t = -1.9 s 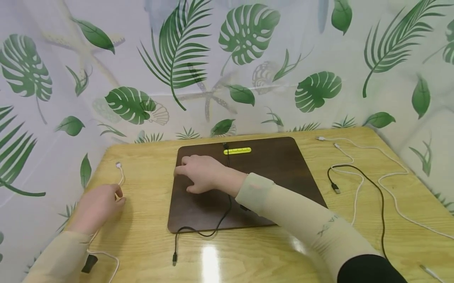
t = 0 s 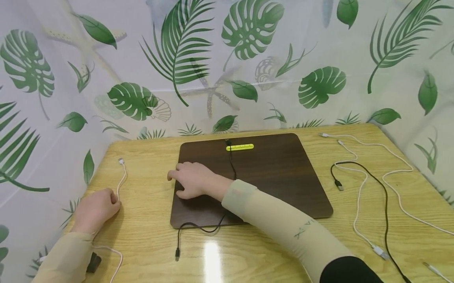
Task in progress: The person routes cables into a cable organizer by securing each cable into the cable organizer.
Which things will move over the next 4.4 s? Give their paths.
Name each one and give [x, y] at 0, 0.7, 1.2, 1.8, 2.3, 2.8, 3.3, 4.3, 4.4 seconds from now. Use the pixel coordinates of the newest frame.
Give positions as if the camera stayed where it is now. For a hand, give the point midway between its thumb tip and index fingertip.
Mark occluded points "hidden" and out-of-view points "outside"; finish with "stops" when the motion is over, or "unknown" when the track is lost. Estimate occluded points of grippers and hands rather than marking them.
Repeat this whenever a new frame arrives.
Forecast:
white USB cable: [108, 248] [108, 249] [113, 248] [124, 245] [137, 240] [144, 240] [150, 240] [158, 242] [158, 242]
left hand: [131, 200] [130, 204] [139, 201] [151, 194] [162, 189] [172, 186] [183, 184] [195, 187] [197, 187]
right hand: [185, 181] [185, 181] [187, 180] [189, 174] [190, 170] [191, 169] [189, 163] [188, 159] [189, 156]

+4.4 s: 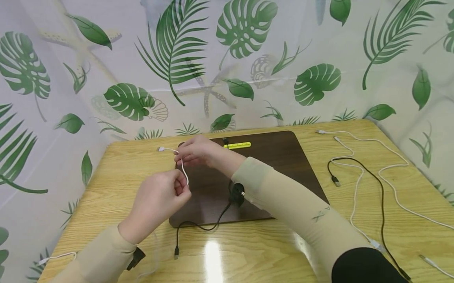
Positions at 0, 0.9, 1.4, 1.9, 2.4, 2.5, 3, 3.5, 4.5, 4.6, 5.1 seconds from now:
white USB cable: [156, 240] [200, 188] [185, 222] [218, 205] [227, 205] [225, 199] [234, 213] [228, 221] [223, 224] stops
left hand: [194, 185] [211, 185] [207, 194] [226, 207] [237, 206] [237, 200] [248, 192] [239, 195] [233, 191] stops
right hand: [187, 155] [218, 135] [234, 129] [244, 130] [244, 131] [244, 128] [243, 122] [247, 129] [243, 140] [243, 141] [241, 143]

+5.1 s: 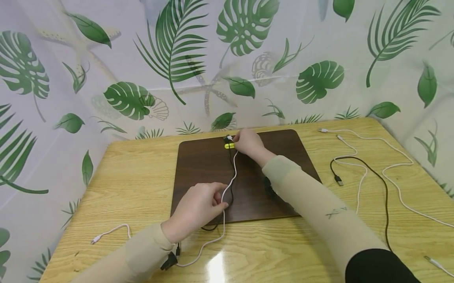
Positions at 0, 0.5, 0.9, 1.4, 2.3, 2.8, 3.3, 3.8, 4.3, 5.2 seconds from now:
white USB cable: [224, 224] [224, 226] [222, 227] [218, 230] [220, 235] [221, 237] [227, 236] [230, 236] [230, 234] [229, 232]
left hand: [235, 191] [234, 195] [234, 197] [232, 202] [236, 205] [236, 209] [240, 208] [242, 208] [242, 207] [242, 200]
right hand: [242, 142] [241, 143] [241, 144] [241, 144] [242, 144] [241, 145] [241, 145] [242, 147] [242, 149] [247, 150]

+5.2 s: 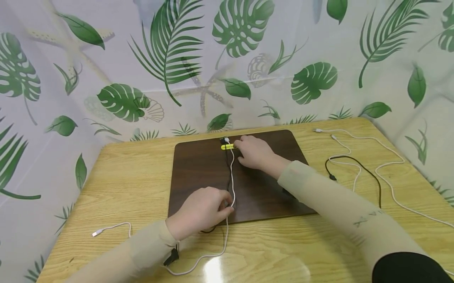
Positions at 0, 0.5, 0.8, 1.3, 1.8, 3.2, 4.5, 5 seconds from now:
white USB cable: [227, 233] [226, 233] [224, 233] [221, 233] [221, 231] [217, 210] stops
left hand: [240, 201] [239, 198] [240, 198] [240, 196] [243, 190] [277, 194] [304, 198] [317, 207]
right hand: [244, 151] [251, 149] [255, 149] [259, 149] [264, 151] [303, 148] [344, 150] [352, 156]

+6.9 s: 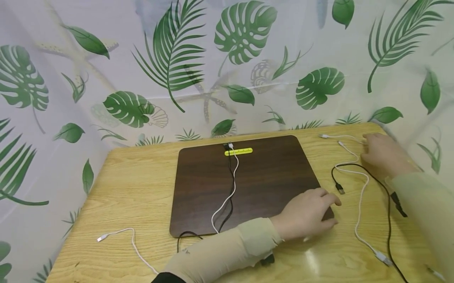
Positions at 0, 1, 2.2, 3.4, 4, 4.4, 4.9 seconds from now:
long white USB cable: [355, 139] [400, 160] [385, 215] [355, 215] [329, 212] [303, 206] [308, 197]
left hand: [336, 207] [323, 196] unknown
right hand: [361, 143] [355, 149] [344, 143] [312, 139] [293, 138] [280, 138] [265, 139]

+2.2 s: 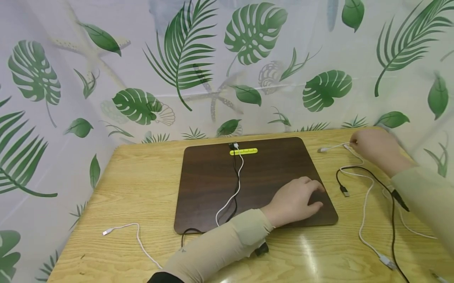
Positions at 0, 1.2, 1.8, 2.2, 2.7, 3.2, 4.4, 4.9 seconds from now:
long white USB cable: [400, 212] [393, 208] [364, 205] [333, 200] [327, 195] [315, 197] [296, 203] [284, 204]
right hand: [349, 146] [318, 141] [299, 139] [286, 139] [272, 139] [266, 136] stops

